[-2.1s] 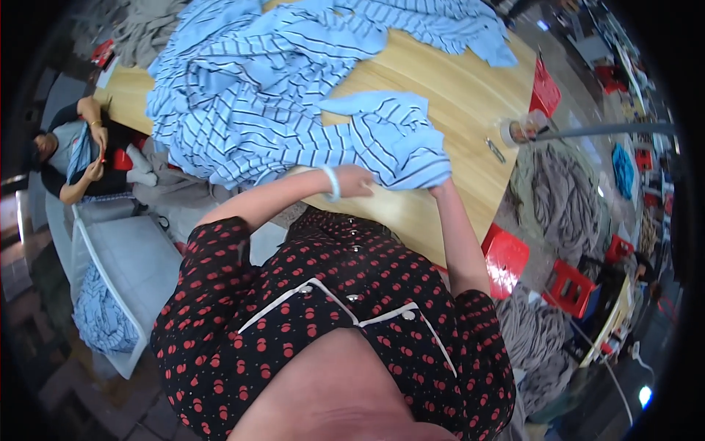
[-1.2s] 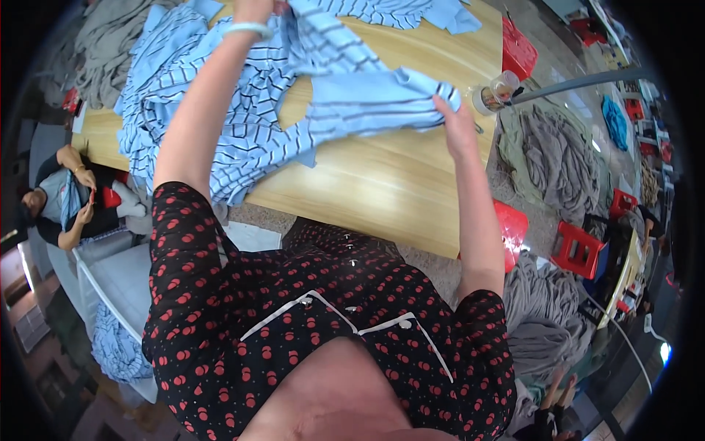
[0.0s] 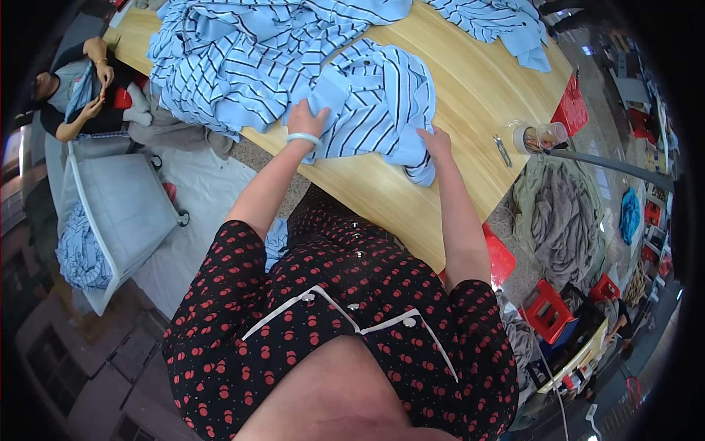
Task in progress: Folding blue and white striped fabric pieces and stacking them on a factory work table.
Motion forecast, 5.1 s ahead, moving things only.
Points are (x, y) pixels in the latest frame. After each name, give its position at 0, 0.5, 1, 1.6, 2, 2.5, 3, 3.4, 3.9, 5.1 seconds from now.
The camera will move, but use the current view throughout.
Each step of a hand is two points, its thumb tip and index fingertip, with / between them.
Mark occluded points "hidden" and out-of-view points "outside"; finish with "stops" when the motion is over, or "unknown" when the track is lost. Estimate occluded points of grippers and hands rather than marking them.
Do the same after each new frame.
light blue striped buttoned shirt: (372, 105) (371, 117) (364, 118) (349, 130) (348, 129) (394, 149) (374, 150) (382, 150) (383, 152) (422, 160)
metal thread snips: (502, 151) (502, 151) (502, 151) (502, 151) (502, 151) (502, 151) (502, 151) (502, 151) (502, 151) (473, 178)
left hand: (325, 109)/(308, 105) (290, 138)/(289, 138) (294, 87)/(293, 84) (291, 184)/(292, 180) (269, 146)/(272, 135) (363, 126)/(371, 119) (334, 76)/(341, 69) (373, 127)/(392, 114) (385, 158)/(378, 159) (442, 152)/(447, 152)
right hand: (419, 129)/(428, 129) (452, 164)/(456, 161) (424, 134)/(431, 130) (392, 126)/(395, 118) (388, 113)/(387, 117) (470, 136)/(458, 130) (436, 176)/(441, 160) (428, 166)/(423, 166) (482, 149)/(487, 144) (459, 175)/(466, 156)

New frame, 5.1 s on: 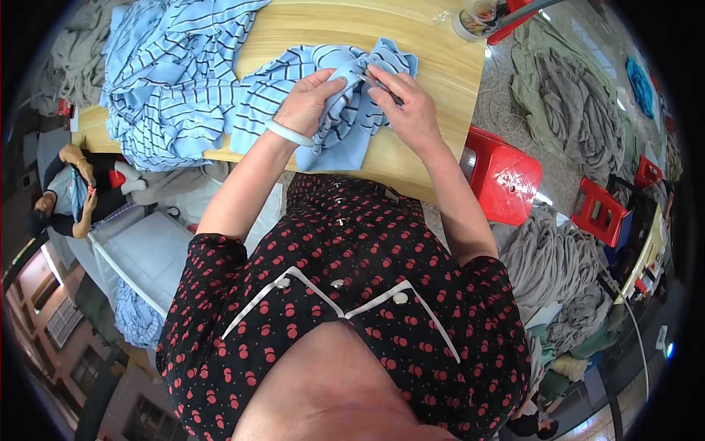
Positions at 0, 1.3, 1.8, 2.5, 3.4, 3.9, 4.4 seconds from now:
metal thread snips: (382, 87) (388, 52) (359, 81) (366, 83) (360, 72) (359, 82) (359, 72)
left hand: (343, 81)/(351, 78) (336, 89)/(342, 99) (331, 73)/(339, 76) (334, 78)/(340, 81) (323, 81)/(335, 82) (331, 82)/(340, 84) (335, 87)/(344, 93)
right hand: (377, 92)/(374, 70) (373, 65)/(382, 51) (358, 94)/(363, 73) (360, 91)/(365, 78) (358, 84)/(365, 65) (355, 90)/(361, 75) (351, 90)/(352, 62)

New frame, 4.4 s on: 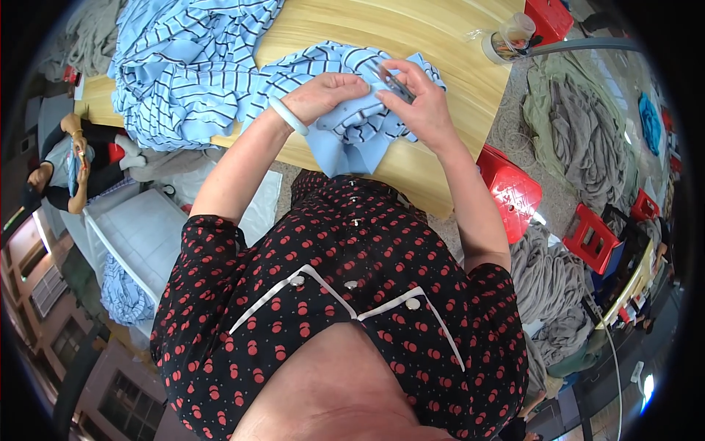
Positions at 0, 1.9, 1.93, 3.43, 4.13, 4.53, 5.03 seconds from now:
metal thread snips: (394, 84) (411, 74) (404, 79) (391, 90) (402, 81) (467, 82) (460, 85)
left hand: (366, 93)/(373, 100) (354, 79)/(356, 89) (354, 78)/(355, 88) (358, 81)/(360, 88) (334, 74)/(334, 76) (324, 104)/(333, 95) (316, 97)/(325, 117)
right hand: (381, 99)/(386, 71) (398, 79)/(411, 58) (394, 83)/(405, 62) (385, 100)/(390, 81) (396, 86)/(404, 74) (461, 85)/(472, 80) (430, 91)/(431, 84)

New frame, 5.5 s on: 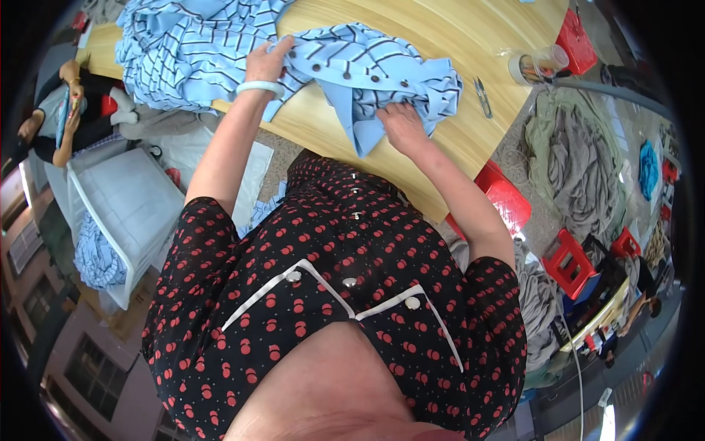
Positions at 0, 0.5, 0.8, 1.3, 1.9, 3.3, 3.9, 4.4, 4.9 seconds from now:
light blue striped buttoned shirt: (363, 77) (356, 77) (357, 74) (327, 78) (317, 74) (329, 80) (330, 75) (336, 78) (336, 76)
left hand: (295, 40)/(292, 52) (301, 79)/(309, 87) (311, 64)/(315, 75) (320, 69)/(326, 79) (328, 96)/(319, 107) (333, 98)/(332, 103) (332, 104)/(329, 104) (325, 100)/(320, 104) (312, 101)/(307, 106)
right hand: (390, 122)/(385, 118) (390, 126)/(395, 126) (389, 125)/(391, 126) (339, 112)/(342, 106) (347, 100)/(345, 94) (347, 101)/(339, 94) (340, 100)/(337, 90) (338, 101)/(330, 94) (329, 103)/(323, 95)

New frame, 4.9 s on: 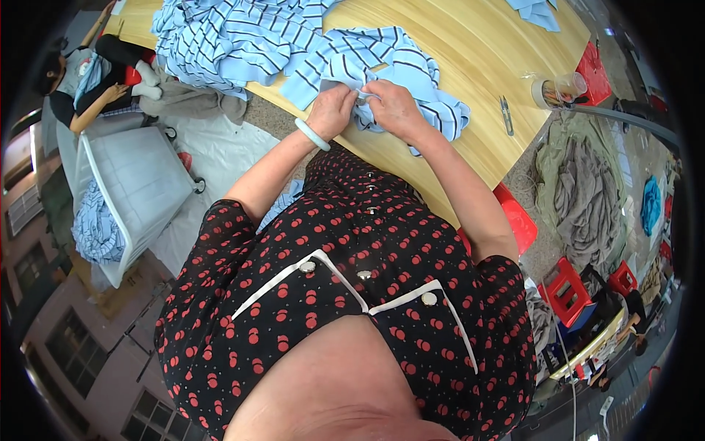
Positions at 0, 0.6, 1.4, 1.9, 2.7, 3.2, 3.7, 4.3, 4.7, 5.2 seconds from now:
light blue striped buttoned shirt: (380, 75) (350, 79) (386, 67) (381, 70) (391, 75) (389, 75) (388, 75) (395, 75) stops
left hand: (354, 94)/(347, 99) (294, 58)/(299, 71) (310, 37)/(321, 42) (339, 89)/(340, 93) (368, 95)/(367, 85) (372, 97)/(370, 89) (376, 94)/(374, 96) (386, 100)/(380, 106) (388, 111)/(385, 107) (385, 100)/(385, 96)
right hand: (371, 98)/(365, 91) (403, 118)/(394, 103) (463, 64)/(467, 59) (373, 86)/(375, 76) (374, 104)/(376, 100) (381, 108)/(381, 106) (383, 105)/(382, 101) (399, 109)/(397, 100) (401, 111)/(398, 104) (403, 105)/(399, 98)

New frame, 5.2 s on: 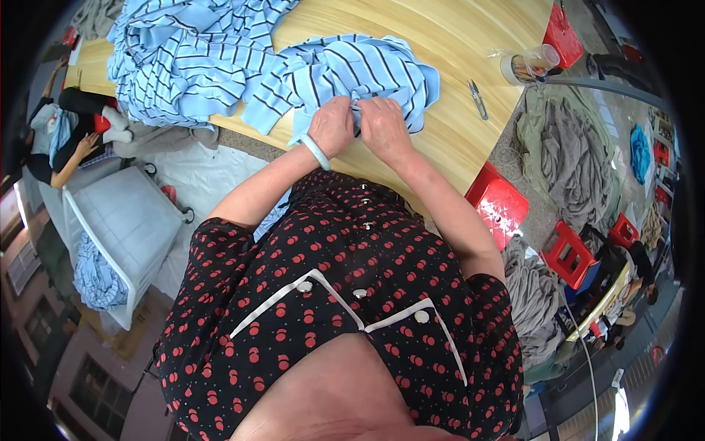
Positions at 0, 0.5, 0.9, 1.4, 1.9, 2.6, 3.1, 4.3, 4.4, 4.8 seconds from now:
light blue striped buttoned shirt: (352, 79) (342, 83) stops
left hand: (347, 112)/(347, 108) (318, 122)/(322, 117) (341, 116)/(335, 112) (343, 109)/(343, 107) (348, 111)/(348, 117) (346, 118)/(345, 115) (335, 120)/(335, 116) (351, 111)/(352, 116) stops
right hand: (366, 114)/(361, 107) (349, 126)/(349, 119) (353, 129)/(354, 127) (359, 118)/(355, 114) (362, 117)/(360, 109) (364, 120)/(362, 118) (354, 124)/(354, 122) (370, 120)/(366, 116) stops

